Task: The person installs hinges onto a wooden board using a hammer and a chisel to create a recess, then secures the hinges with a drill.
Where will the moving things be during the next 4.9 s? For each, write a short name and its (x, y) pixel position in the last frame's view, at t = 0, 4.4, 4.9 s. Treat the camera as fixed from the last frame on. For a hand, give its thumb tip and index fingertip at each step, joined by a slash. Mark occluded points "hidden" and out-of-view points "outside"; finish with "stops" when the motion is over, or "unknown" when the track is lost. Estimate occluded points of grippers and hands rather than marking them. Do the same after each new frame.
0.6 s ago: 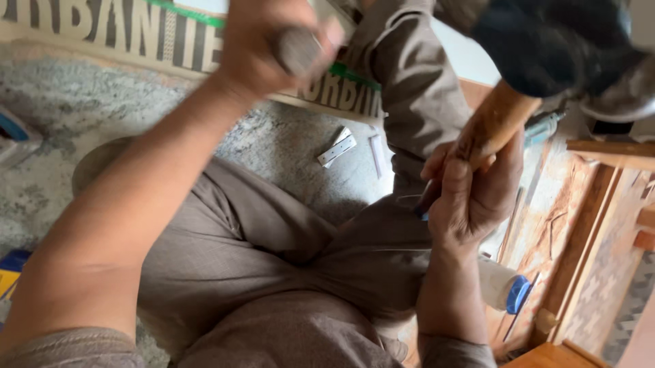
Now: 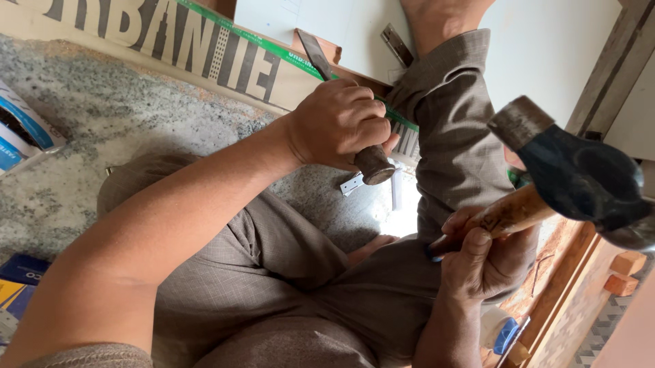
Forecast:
ball-peen hammer with wooden handle: (532, 199) (546, 227) (550, 220)
right hand: (482, 231)/(516, 198) (503, 259)/(502, 233) (505, 252)/(514, 231)

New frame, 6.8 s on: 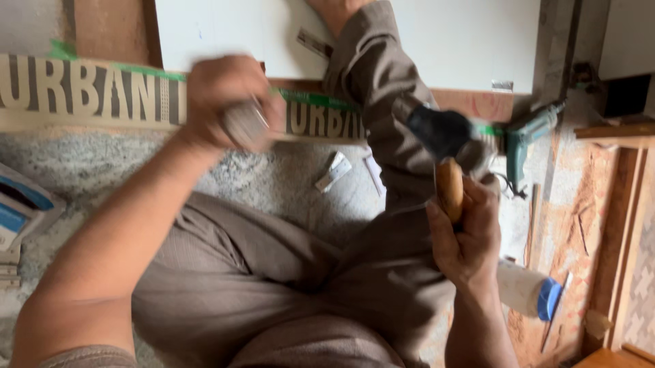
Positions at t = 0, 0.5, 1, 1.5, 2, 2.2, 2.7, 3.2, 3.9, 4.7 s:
ball-peen hammer with wooden handle: (448, 169) (430, 191) (419, 187) (414, 188) (413, 187) (412, 185) (411, 185) (416, 193) (374, 205) (436, 112)
chisel with dark wooden handle: (241, 112) (281, 102) (279, 100) (277, 103) (285, 115) (281, 94) (284, 102) (279, 99) (277, 106) (278, 40)
left hand: (279, 97)/(266, 102) (328, 134)/(300, 125) (326, 134)/(300, 122) (325, 136)/(298, 125) (327, 139)/(308, 138) (326, 120)/(307, 120) (329, 120)/(307, 122) (325, 119)/(304, 117) (312, 97)/(293, 98) (310, 40)/(292, 40)
right hand: (436, 207)/(457, 189) (429, 204)/(454, 185) (418, 203)/(444, 182) (415, 205)/(439, 182) (414, 205)/(438, 182) (414, 203)/(438, 181) (413, 202)/(437, 180) (418, 211)/(441, 186) (377, 220)/(396, 176) (386, 154)/(406, 114)

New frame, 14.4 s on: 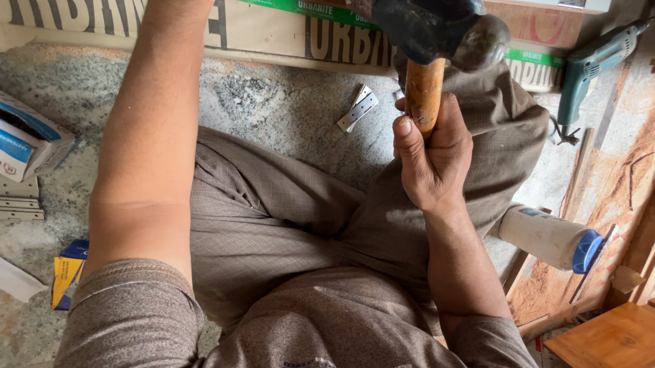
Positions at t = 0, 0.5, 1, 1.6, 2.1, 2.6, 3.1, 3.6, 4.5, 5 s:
ball-peen hammer with wooden handle: (426, 72) (423, 69) (344, 61) (357, 64) (456, 34) (455, 47) (460, 42) (469, 38) outside outside
chisel with dark wooden handle: hidden hidden hidden outside outside outside outside outside (153, 104) (152, 106)
right hand: (401, 122)/(406, 116) (404, 121)/(406, 109) (348, 102)/(375, 87) (357, 94)/(380, 66) (440, 62)/(424, 81) (435, 87)/(419, 94) (440, 84)/(421, 90) (446, 79)/(427, 79) outside outside

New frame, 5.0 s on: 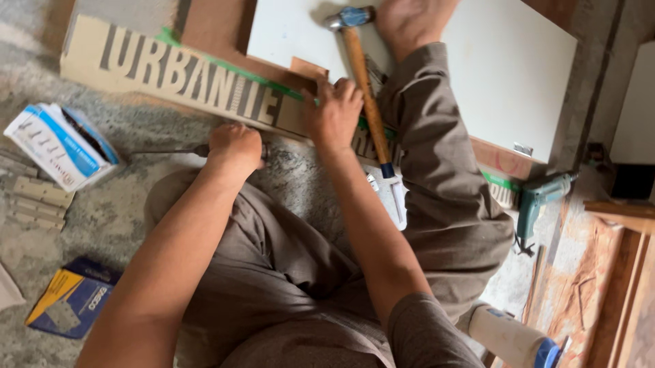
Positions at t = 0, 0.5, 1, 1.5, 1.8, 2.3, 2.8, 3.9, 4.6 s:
chisel with dark wooden handle: (200, 151) (199, 155) (198, 160) (197, 166) stops
small white plastic sleeve: (397, 202) (397, 202) (397, 202) (397, 202) (397, 202) (397, 202) (395, 200) hidden (356, 216)
reddish-brown wooden strip: hidden hidden hidden hidden hidden (408, 117) (408, 117) (408, 117) (398, 60)
left hand: (266, 163)/(248, 139) (280, 168)/(256, 137) (281, 174)/(255, 133) (238, 144)/(232, 142) (232, 155)/(211, 158) (256, 169)/(250, 168) (316, 180)/(303, 170) (194, 123)/(171, 102) (232, 126)/(224, 124)
right hand: (306, 93)/(321, 76) (302, 82)/(312, 79) (324, 106)/(338, 102) (411, 141)/(461, 112) (453, 230)/(505, 190) (411, 240)/(426, 231) (392, 201)/(392, 199) (339, 203)/(353, 179) (379, 94)/(380, 88)

